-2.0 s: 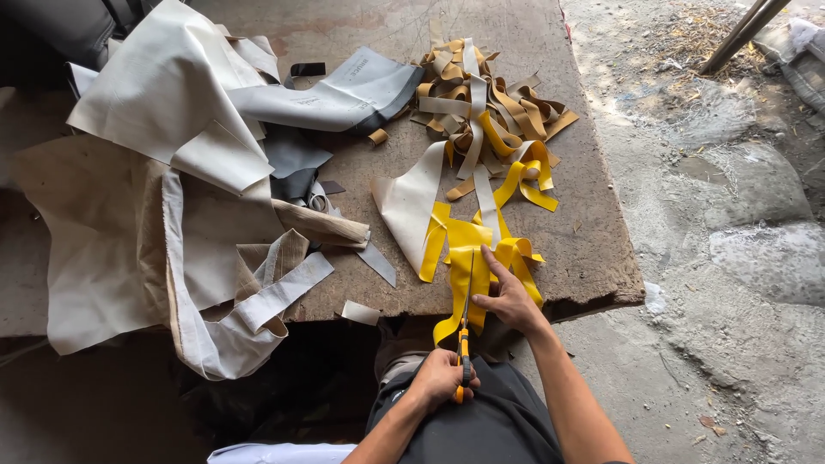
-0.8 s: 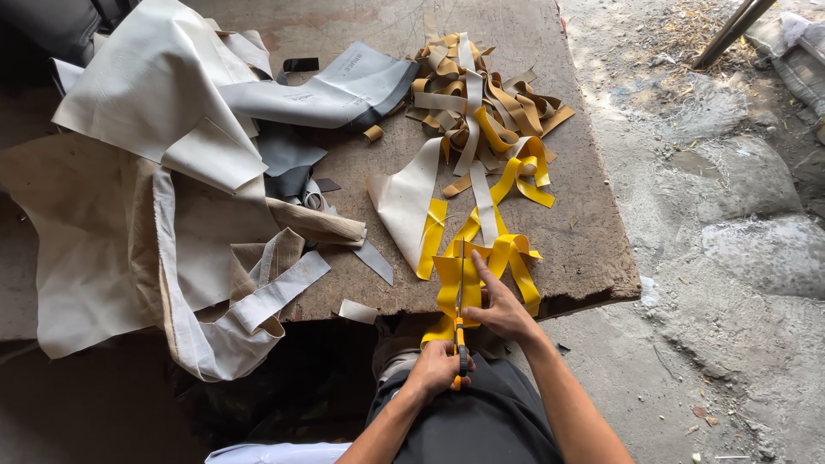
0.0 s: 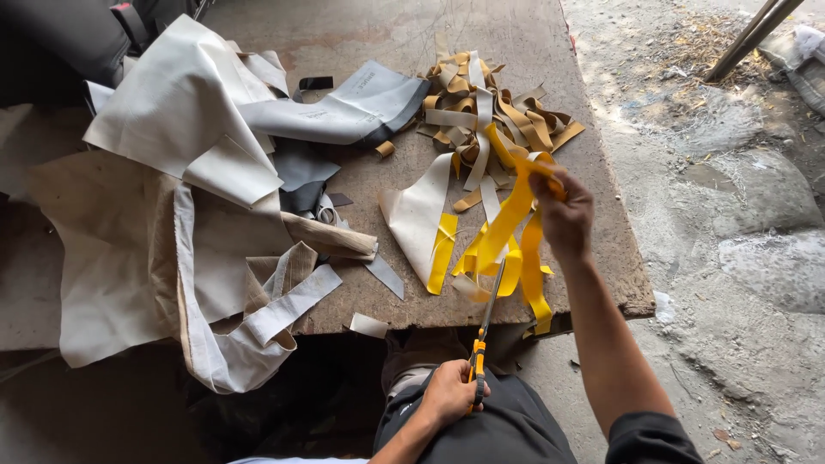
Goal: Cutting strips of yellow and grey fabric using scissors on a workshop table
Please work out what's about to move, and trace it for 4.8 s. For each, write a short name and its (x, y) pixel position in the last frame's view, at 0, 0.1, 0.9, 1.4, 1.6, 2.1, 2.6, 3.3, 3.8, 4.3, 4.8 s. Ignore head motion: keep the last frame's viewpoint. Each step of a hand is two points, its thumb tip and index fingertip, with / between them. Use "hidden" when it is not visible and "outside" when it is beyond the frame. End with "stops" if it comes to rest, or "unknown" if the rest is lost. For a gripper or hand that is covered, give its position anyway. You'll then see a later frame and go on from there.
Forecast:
orange and black scissors: (481, 338) (479, 330) (472, 328) (466, 327) (476, 334) (468, 331) (466, 339) (466, 340) (463, 335) (462, 340) (467, 342)
yellow fabric strip with white backing: (512, 213) (510, 198) (486, 228) (473, 240) (481, 241) (475, 251) (470, 260) (469, 254) (463, 261) (468, 265) (470, 264)
left hand: (480, 387)/(483, 386) (484, 383)/(482, 379) (485, 376)/(477, 370) (481, 373)/(472, 370) (488, 384)/(481, 381) (482, 378)/(481, 377) (479, 382)/(480, 385) (478, 388)/(478, 390) (475, 380)/(477, 383) (471, 387)/(478, 392) (479, 390)/(479, 392)
right hand: (536, 177)/(531, 168) (537, 165)/(536, 148) (492, 241)/(495, 210) (480, 274)/(477, 244) (486, 265)/(493, 227) (472, 298)/(472, 253) (472, 323)/(471, 265) (473, 289)/(476, 258) (467, 302)/(471, 264) (469, 302)/(479, 256) (475, 292)/(482, 256)

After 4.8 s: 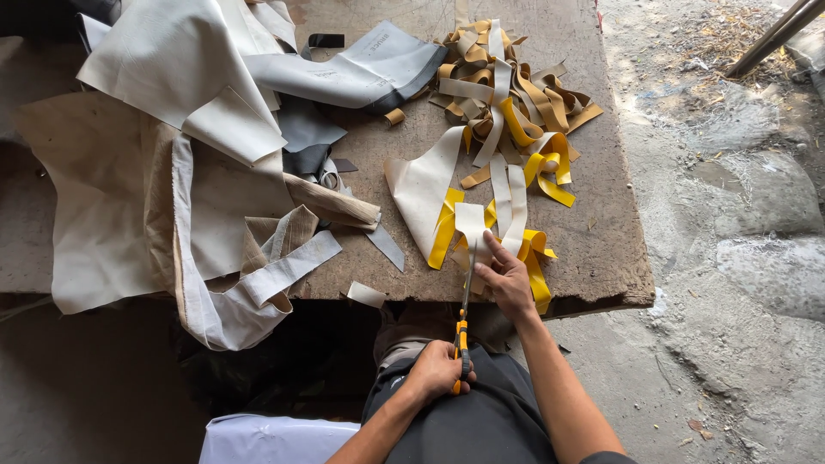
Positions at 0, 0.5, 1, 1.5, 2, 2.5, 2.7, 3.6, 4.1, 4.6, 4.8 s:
orange and black scissors: (463, 317) (462, 318) (457, 321) (460, 315) (464, 319) (459, 318) (458, 317) (412, 310) stops
yellow fabric strip with white backing: (472, 240) (465, 250) (454, 260) (461, 261) (469, 267) (459, 283) (459, 285) (517, 247) hidden hidden hidden
bunch of yellow and white strips: (521, 241) (521, 241) (521, 241) (521, 241) (521, 241) (521, 241) (521, 241) (505, 225) (551, 126) (538, 150) (538, 150)
left hand: (470, 365)/(470, 367) (471, 362)/(472, 364) (470, 359)/(472, 363) (471, 361)/(474, 362) (475, 362)/(474, 364) (467, 360)/(468, 358) (467, 356)/(469, 357) (426, 351)/(426, 351) (423, 349)/(421, 350) (423, 346)/(421, 346) (420, 343)/(419, 342)
right hand: (475, 268)/(485, 233) (473, 265)/(476, 244) (461, 289)/(467, 244) (466, 287)/(466, 248) (473, 287)/(483, 239) (464, 309)/(468, 255) (470, 313)/(468, 257) (494, 240)/(512, 225) (520, 123)/(564, 94) (532, 244)/(536, 247) (582, 141)/(606, 146)

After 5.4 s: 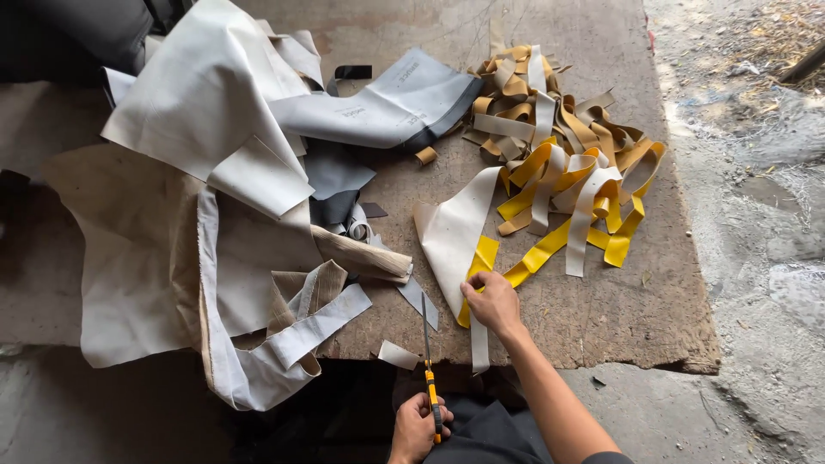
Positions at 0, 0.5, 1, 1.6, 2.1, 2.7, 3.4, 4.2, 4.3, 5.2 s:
orange and black scissors: (428, 367) (418, 367) (415, 349) (410, 363) (427, 359) (405, 376) (356, 355) (399, 359) (401, 360) (524, 394)
triangular white and yellow fabric piece: (456, 237) (457, 217) (463, 291) (459, 299) (459, 296) (512, 285) (470, 296) (456, 292) (458, 299) (572, 375)
left hand: (444, 407)/(445, 406) (441, 397)/(441, 396) (464, 369)/(455, 383) (458, 385)/(451, 380) (466, 390)/(458, 393) (441, 403)/(432, 403) (393, 365)/(385, 374) (423, 392)/(414, 387) (424, 391)/(415, 386) (516, 439)/(503, 418)
right hand: (462, 283)/(466, 290) (470, 250)/(471, 242) (485, 350)/(473, 340) (466, 357)/(461, 351) (478, 332)/(478, 341) (522, 324)/(519, 319) (475, 359)/(480, 352) (467, 361)/(480, 317) (472, 371)/(481, 327) (562, 440)/(563, 428)

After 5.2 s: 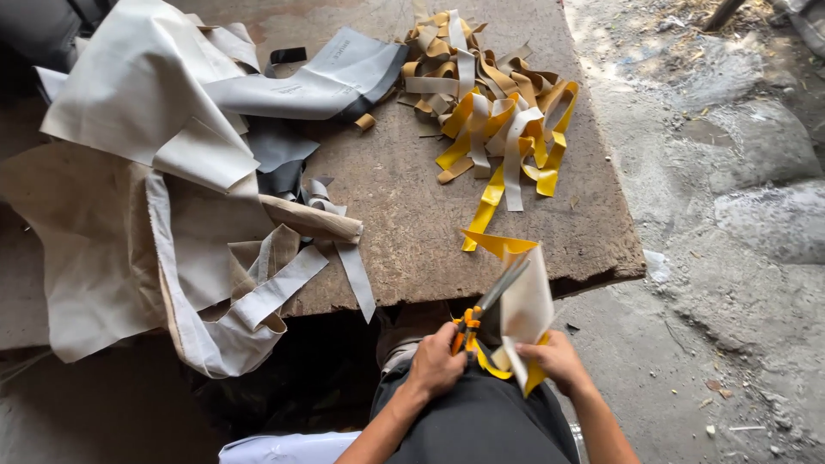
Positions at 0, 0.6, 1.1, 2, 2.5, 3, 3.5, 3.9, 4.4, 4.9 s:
orange and black scissors: (474, 314) (320, 251) (317, 234) (321, 242) (319, 234) (321, 236) (320, 233) (321, 236) (318, 231) (315, 230)
triangular white and yellow fabric piece: (523, 299) (539, 340) (571, 352) hidden hidden hidden hidden hidden hidden hidden
narrow grey fabric strip: (353, 271) (353, 271) (353, 271) (353, 271) (353, 271) (353, 271) (353, 271) (304, 236) (418, 219) (472, 227)
left hand: (471, 354)/(459, 339) (340, 272)/(329, 274) (322, 257)/(318, 263) (319, 275)/(312, 268) (318, 267)/(310, 261) (321, 268)/(313, 263) (324, 267)/(314, 263) (328, 267)/(315, 262) (322, 263)/(313, 261) (320, 260)/(315, 262)
right hand: (515, 351)/(517, 343) (577, 396)/(577, 393) (578, 398)/(582, 399) (470, 365)/(483, 367) (474, 384)/(491, 386) (490, 381)/(506, 381) (361, 218)/(368, 207) (339, 184)/(344, 184) (462, 222)/(453, 222) (496, 248)/(494, 244)

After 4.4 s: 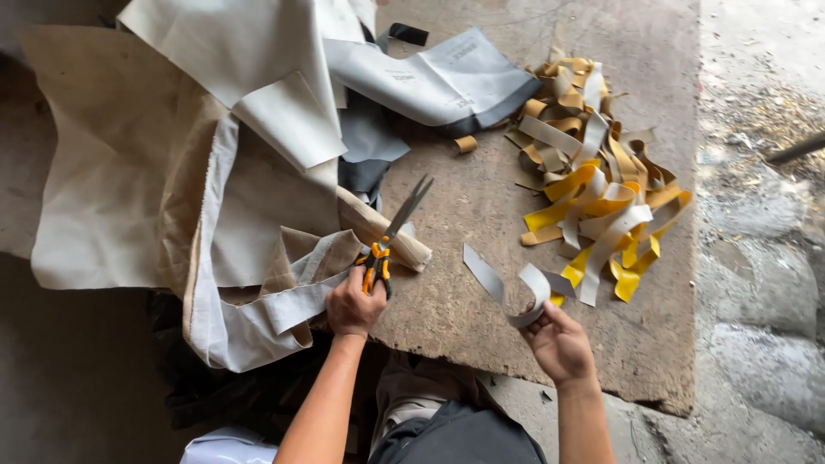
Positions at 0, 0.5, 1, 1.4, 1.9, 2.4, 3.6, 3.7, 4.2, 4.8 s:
narrow grey fabric strip: (522, 294) (557, 311) (546, 323) (524, 341) (508, 349) (514, 345) (527, 204) stops
black and grey fabric scrap: (363, 178) (363, 178) (363, 178) (363, 178) (363, 178) (363, 178) (363, 178) (366, 186) (607, 217) (546, 398)
right hand: (549, 302)/(536, 296) (566, 337)/(564, 332) (565, 345)/(561, 353) (531, 367)/(523, 364) (508, 389)/(507, 392) (518, 377)/(517, 380) (368, 183)/(385, 152) (368, 187)/(380, 171) (614, 217)/(619, 232) (583, 421)/(573, 412)

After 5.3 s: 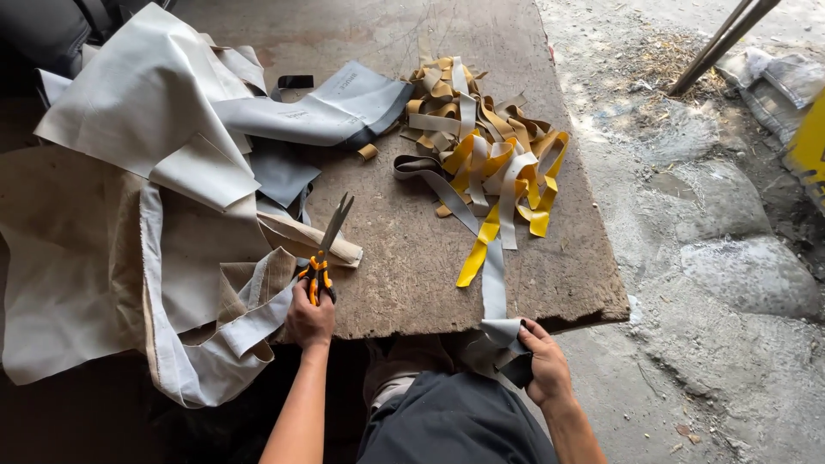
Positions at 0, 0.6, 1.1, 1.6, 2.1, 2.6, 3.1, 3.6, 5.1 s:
orange and black scissors: (320, 256) (319, 255) (317, 253) (304, 259) (307, 258) (312, 261) (311, 256) (303, 249) (319, 263)
narrow grey fabric strip: (438, 186) (438, 186) (414, 121) (385, 146) stops
black and grey fabric scrap: (505, 345) (438, 223) (426, 109) (385, 132) stops
wide blue-grey fabric piece: (284, 174) (284, 174) (284, 174) (284, 174) (273, 162) (336, 173) (566, 264) (535, 316) (512, 329)
left hand: (323, 284)/(310, 281) (325, 285)/(310, 282) (325, 285)/(311, 282) (326, 280)/(309, 286) (327, 284)/(313, 286) (329, 284)/(310, 285) (322, 279)/(299, 274) (314, 284)/(302, 286) (589, 416)/(560, 413)
right hand: (520, 326)/(517, 318) (424, 199)/(418, 193) (407, 88)/(400, 74) (300, 169)/(303, 153) (277, 180)/(276, 178) (442, 224)/(437, 220) (713, 330)/(724, 319) (663, 348)/(668, 341) (642, 337)/(621, 349)

